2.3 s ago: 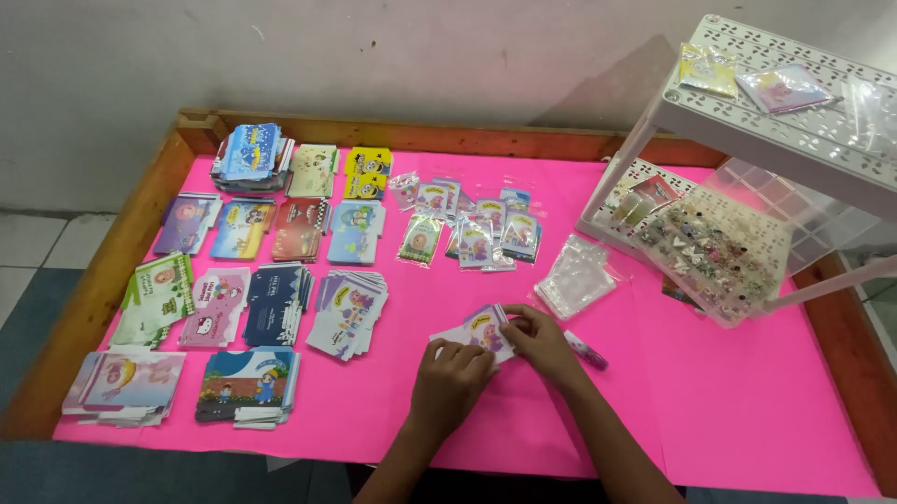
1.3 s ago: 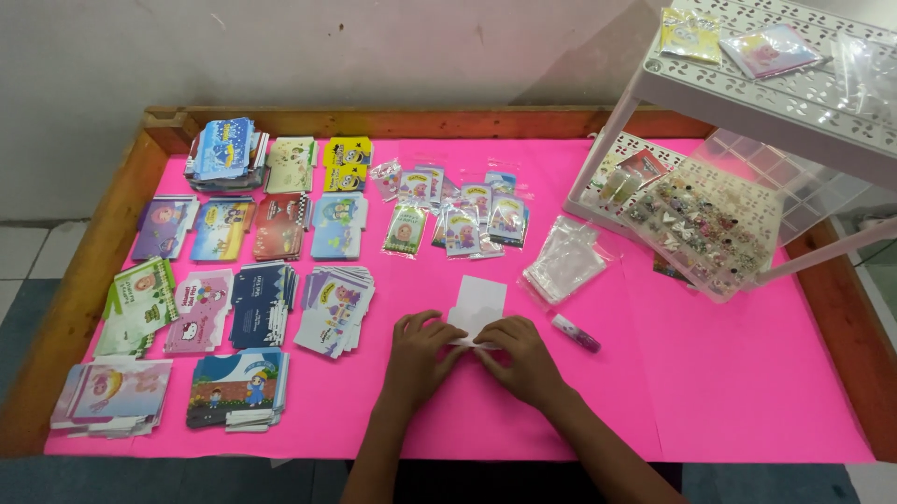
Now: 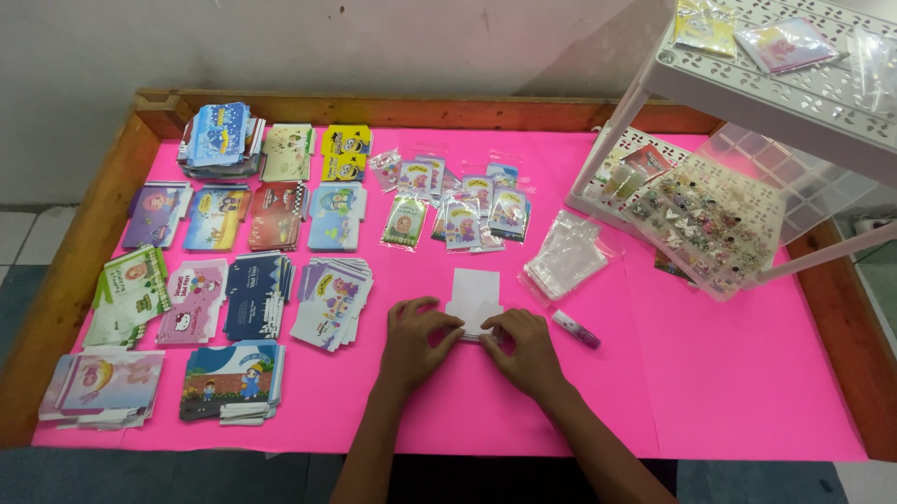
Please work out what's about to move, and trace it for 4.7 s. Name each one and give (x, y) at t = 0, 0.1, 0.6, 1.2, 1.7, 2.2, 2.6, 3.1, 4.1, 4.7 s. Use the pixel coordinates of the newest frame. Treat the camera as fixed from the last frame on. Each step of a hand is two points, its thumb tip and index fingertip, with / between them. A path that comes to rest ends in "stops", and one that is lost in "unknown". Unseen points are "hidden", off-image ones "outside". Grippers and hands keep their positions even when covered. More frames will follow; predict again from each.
left hand: (463, 332)/(460, 325) (463, 331)/(460, 325) (460, 331)/(459, 324) (475, 349)/(474, 340) (484, 369)/(477, 339) (486, 371)/(477, 340) (482, 373)/(472, 343) (465, 358)/(446, 330) (473, 352)/(456, 339) (464, 346)/(459, 346)

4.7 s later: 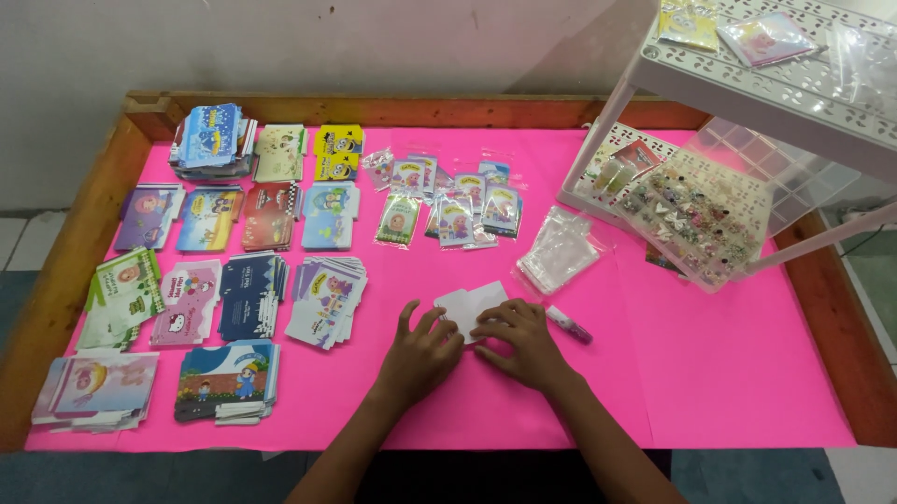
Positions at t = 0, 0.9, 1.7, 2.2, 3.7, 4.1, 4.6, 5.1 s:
left hand: (459, 343)/(454, 343) (463, 343)/(456, 344) (459, 335)/(445, 303) (459, 331)/(442, 300) (464, 367)/(456, 340) (466, 369)/(455, 344) (444, 366)/(441, 342) (448, 337)/(444, 333)
right hand: (478, 349)/(473, 335) (477, 341)/(479, 338) (477, 333)/(479, 324) (475, 332)/(480, 324) (479, 329)/(480, 324) (472, 331)/(479, 323) stops

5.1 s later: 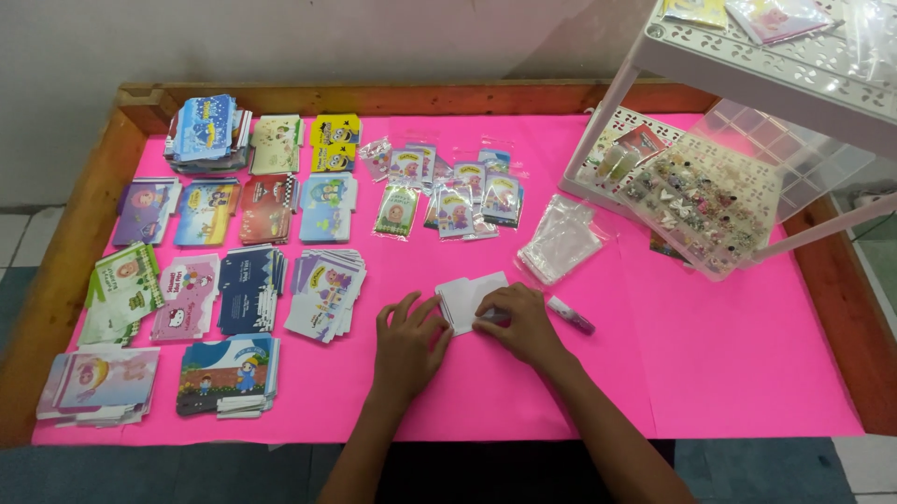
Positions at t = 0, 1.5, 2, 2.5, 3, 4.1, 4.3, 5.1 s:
purple and white printed paper envelope: (472, 301) (472, 303) (465, 301) (464, 302) (464, 304) (447, 307) (451, 304) (438, 317)
left hand: (448, 330)/(444, 326) (445, 323)/(437, 304) (461, 332)/(453, 315) (463, 331)/(464, 309) (467, 334)/(459, 308) (468, 358)/(468, 330) (468, 358)/(468, 327) (435, 347)/(439, 337)
right hand: (472, 325)/(478, 316) (475, 325)/(476, 320) (489, 295)/(496, 275) (477, 298)/(484, 278) (479, 303)/(486, 257) (473, 316)/(472, 296) (463, 313)/(477, 292) (459, 340)/(452, 317)

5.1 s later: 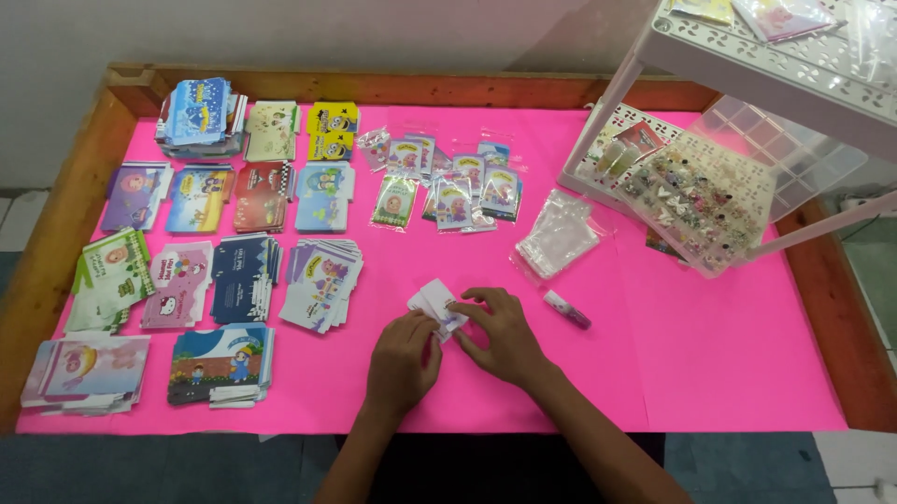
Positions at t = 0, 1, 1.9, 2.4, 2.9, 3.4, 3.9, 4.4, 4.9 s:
left hand: (434, 339)/(438, 329) (418, 334)/(418, 326) (428, 338)/(432, 322) (431, 338)/(432, 322) (426, 338)/(430, 320) (435, 324)/(424, 314) (439, 318)/(437, 289) (442, 328)/(436, 288) (448, 327)/(431, 280)
right hand: (458, 332)/(452, 310) (444, 332)/(443, 319) (443, 334)/(441, 320) (434, 338)/(441, 296) (435, 346)/(448, 297) (435, 346)/(447, 296) (437, 349)/(447, 297) (450, 359)/(461, 308) (439, 353)/(449, 303)

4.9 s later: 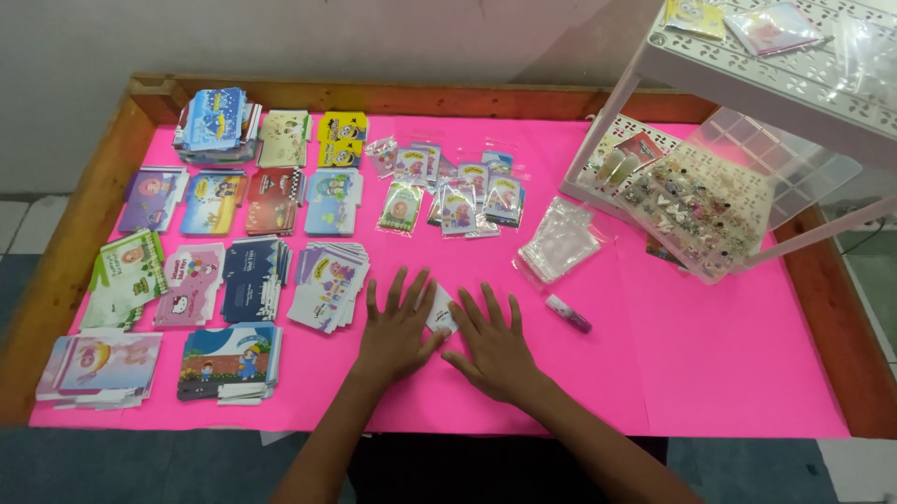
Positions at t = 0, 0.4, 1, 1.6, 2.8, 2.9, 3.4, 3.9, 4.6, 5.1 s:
purple and white printed paper envelope: (439, 308) (449, 317) (450, 310) (449, 299) (448, 296) (449, 297) (449, 297) (449, 295) (444, 280) (447, 279)
purple glue stick: (568, 312) (568, 312) (565, 313) (541, 316) (451, 304) (442, 311) (485, 295) (434, 310) (489, 291) (478, 281)
left hand: (450, 330)/(434, 284) (444, 330)/(445, 293) (447, 299)/(446, 296) (436, 332)/(427, 330) (431, 313)/(429, 312) (431, 313)/(429, 310) (428, 316)/(428, 313) (425, 314)/(428, 312) (448, 305)/(440, 288) (457, 306)/(437, 295)
right hand: (441, 355)/(451, 306) (462, 334)/(456, 305) (547, 319)/(564, 302) (539, 320)/(537, 308) (447, 316)/(458, 298) (435, 323)/(446, 308) (473, 308)/(485, 290) (429, 321)/(440, 305) (476, 306)/(487, 284) (471, 298)/(477, 276)

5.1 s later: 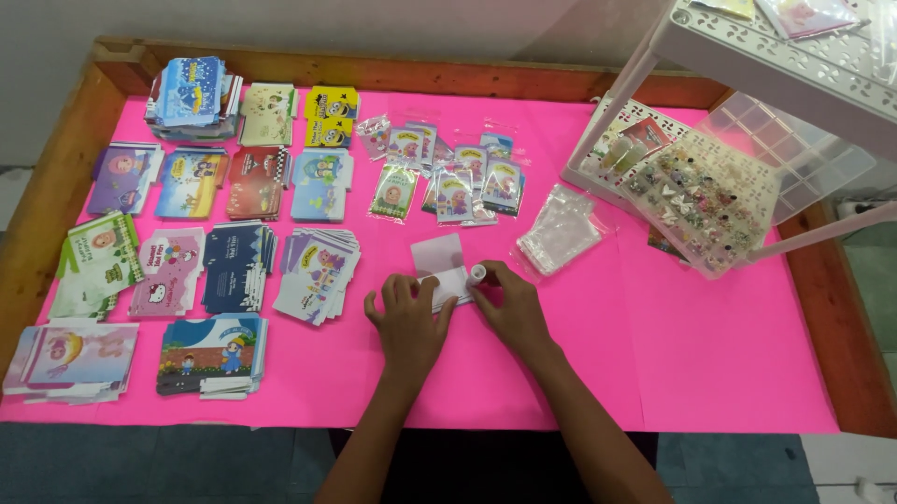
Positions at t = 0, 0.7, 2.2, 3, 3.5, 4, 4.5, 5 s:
purple and white printed paper envelope: (442, 272) (441, 272) (451, 271) (450, 286) stops
purple glue stick: (475, 276) (472, 271) (572, 290) stops
left hand: (452, 299)/(431, 287) (450, 299)/(432, 289) (438, 304)/(438, 300) (432, 296)/(424, 287) (424, 295)/(427, 288) (454, 306)/(451, 300) (456, 301)/(457, 279) (457, 302)/(448, 273)
right hand: (467, 292)/(473, 269) (467, 288)/(471, 264) (481, 265)/(480, 236) (460, 308)/(459, 296) (462, 285)/(471, 279) (467, 298)/(467, 285) (472, 313)/(466, 288) (467, 309)/(468, 286)

